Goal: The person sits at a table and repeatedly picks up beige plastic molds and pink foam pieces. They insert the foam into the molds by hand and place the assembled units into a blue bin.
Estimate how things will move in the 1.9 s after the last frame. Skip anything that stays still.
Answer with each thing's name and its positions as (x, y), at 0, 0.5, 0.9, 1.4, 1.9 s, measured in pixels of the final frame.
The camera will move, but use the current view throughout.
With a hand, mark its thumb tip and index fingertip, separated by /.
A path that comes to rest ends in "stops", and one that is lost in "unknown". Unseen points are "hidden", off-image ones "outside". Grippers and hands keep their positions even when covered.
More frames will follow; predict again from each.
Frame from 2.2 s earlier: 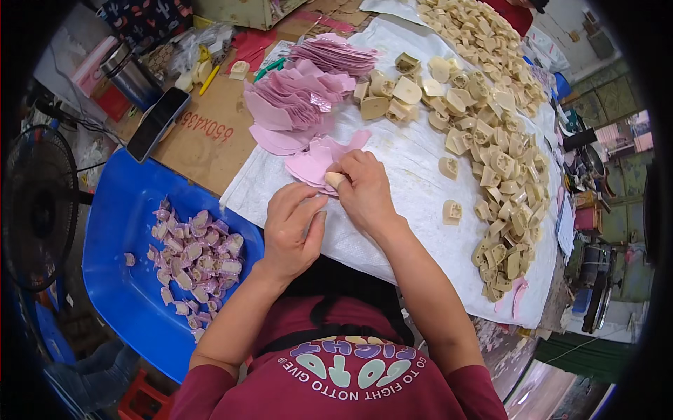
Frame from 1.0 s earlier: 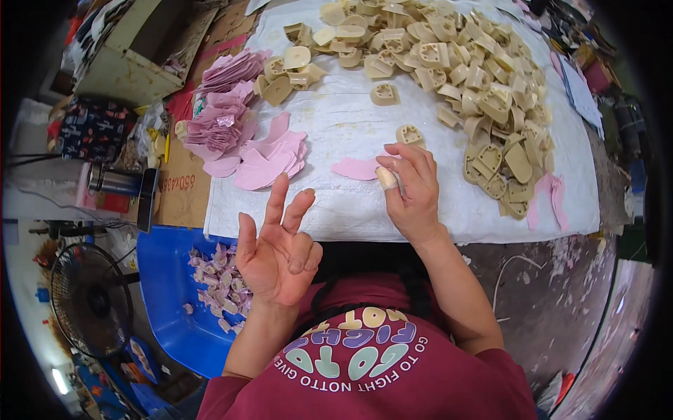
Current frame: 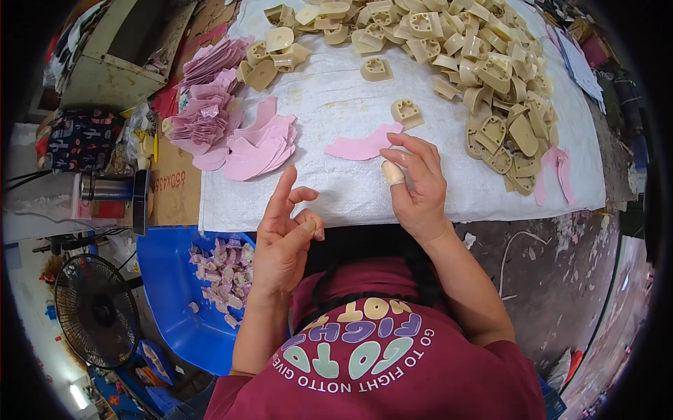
left hand: (317, 220)/(288, 167) (305, 219)/(277, 171) (302, 218)/(269, 171) (295, 220)/(263, 171) (294, 217)/(263, 172)

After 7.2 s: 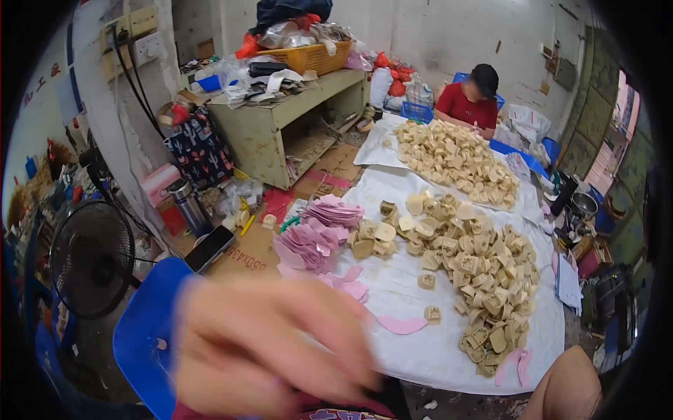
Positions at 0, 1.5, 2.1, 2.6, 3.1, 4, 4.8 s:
pink curved foam strip: (402, 324) (402, 324) (394, 322) (386, 322) (390, 324) (400, 321) (391, 322)
beige plastic mold: (426, 281) (426, 281) (426, 281) (426, 281) (429, 280) (381, 346) (406, 338)

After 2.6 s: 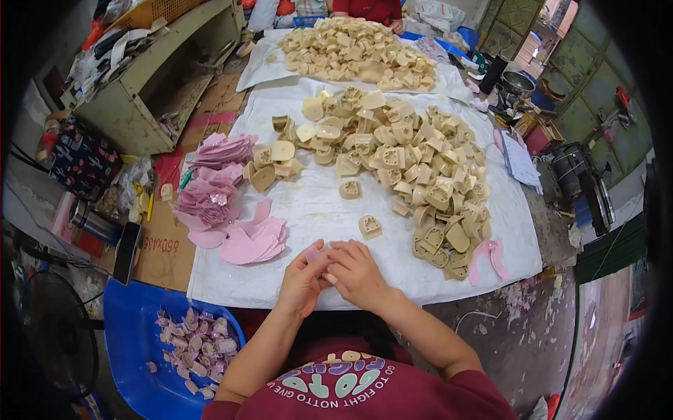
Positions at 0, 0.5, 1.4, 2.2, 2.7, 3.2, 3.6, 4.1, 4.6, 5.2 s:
pink curved foam strip: (317, 256) (323, 255) (325, 255) (310, 265) (306, 270) (302, 271) (326, 265) (342, 259) (341, 252) hidden
beige plastic mold: (350, 190) (350, 189) (312, 296) (332, 283) (328, 292) (327, 285) (331, 275) (333, 285) (334, 281) (333, 273)
left hand: (318, 251)/(326, 244) (309, 249)/(322, 242) (298, 253)/(322, 239) (288, 256)/(311, 238) (291, 267)/(312, 239) (305, 270)/(322, 248) (313, 273)/(324, 262) (320, 285)/(326, 254) (329, 277)/(331, 237) (322, 269)/(327, 263)
right hand: (331, 276)/(327, 267) (361, 197)/(353, 180) (318, 299)/(310, 275) (344, 287)/(345, 264) (342, 294)/(338, 279) (343, 288)/(342, 273) (350, 289)/(344, 270) (358, 289)/(347, 278) (346, 282)/(337, 269) (342, 281)/(340, 268)

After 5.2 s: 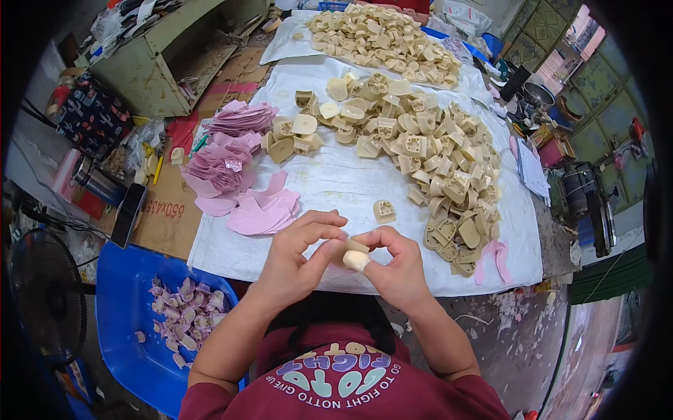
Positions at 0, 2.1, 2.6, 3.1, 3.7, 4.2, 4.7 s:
pink curved foam strip: hidden (370, 246) (357, 252) (344, 252) (336, 260) (336, 242) (321, 249)
beige plastic mold: (348, 251) (353, 264) (351, 251) (352, 257) (337, 261) (343, 238) (325, 254)
left hand: (337, 245)/(342, 240) (344, 272)/(346, 265) (346, 264)/(350, 256) (352, 256)/(348, 246) (337, 261)/(333, 257) (328, 248)/(345, 241) (307, 227)/(324, 211)
right hand: (354, 262)/(353, 248) (393, 245)/(372, 239) (361, 268)/(363, 246) (365, 255)/(357, 246) (354, 257)/(354, 251) (358, 249)/(355, 238) (337, 251)/(322, 225)

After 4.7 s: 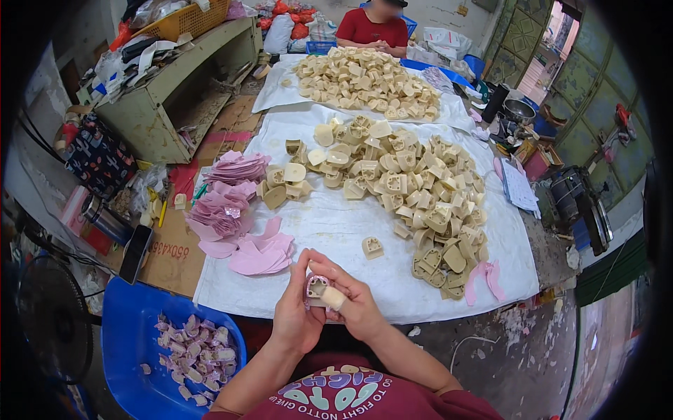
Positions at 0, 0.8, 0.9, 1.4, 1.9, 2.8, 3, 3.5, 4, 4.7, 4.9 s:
pink curved foam strip: (313, 286) (321, 280) (323, 284) (325, 293) (329, 291) (334, 261) (334, 256) (330, 256) (337, 272) (336, 275) (321, 273)
beige plastic mold: (318, 290) (327, 284) (331, 286) (327, 293) (335, 288) (337, 265) (338, 261) (331, 260) (339, 275) (337, 275) (321, 274)
left hand: (299, 267)/(315, 252) (318, 280)/(310, 246) (316, 287)/(315, 250) (337, 312)/(302, 244) (325, 300)/(342, 259) (348, 274)/(325, 261) (350, 269)/(325, 260) (331, 266)/(322, 239) (321, 271)/(328, 245) (337, 283)/(337, 256) (324, 290)/(316, 269)
right hand: (328, 287)/(313, 265) (325, 299)/(318, 265) (327, 301)/(320, 268) (342, 280)/(322, 267) (349, 277)/(339, 273) (352, 249)/(340, 245) (354, 249)/(341, 240) (346, 256)/(337, 241) (342, 274)/(340, 282) (355, 258)/(337, 291) (351, 270)/(336, 277)

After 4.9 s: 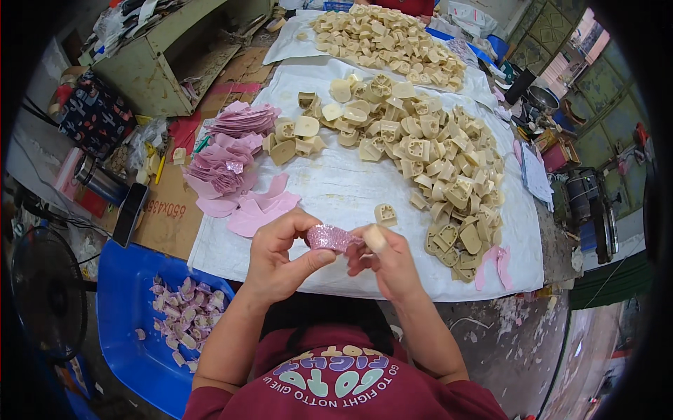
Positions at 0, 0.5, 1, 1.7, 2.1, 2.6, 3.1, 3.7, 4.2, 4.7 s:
pink curved foam strip: (330, 238) (337, 235) (338, 242) (182, 293) hidden hidden hidden hidden hidden hidden
beige plastic mold: (330, 239) (340, 239) (337, 247) (182, 293) hidden hidden hidden hidden hidden hidden
pink curved foam strip: hidden hidden hidden (268, 216) (258, 216) (342, 179) (309, 229) (327, 226) (313, 243) (308, 245)
beige plastic mold: (386, 214) (386, 214) (386, 214) (386, 214) (386, 214) (386, 216) (385, 218) (305, 283) (335, 264) (335, 262)
left hand: (334, 259)/(326, 234) (344, 261)/(335, 252) (330, 263)/(326, 241) (191, 295)/(175, 271) (248, 268)/(238, 240) (287, 243)/(267, 214) (289, 222)/(304, 214) (293, 219)/(314, 213) (300, 242)/(324, 221) (306, 246)/(327, 223)
right hand: (365, 237)/(346, 244) (359, 241)/(348, 235) (355, 252)/(351, 240) (289, 242)/(286, 218) (267, 223)/(271, 222) (351, 202)/(351, 191) (388, 226)/(389, 202) (309, 293)/(301, 262) (348, 270)/(348, 252) (347, 271)/(348, 251)

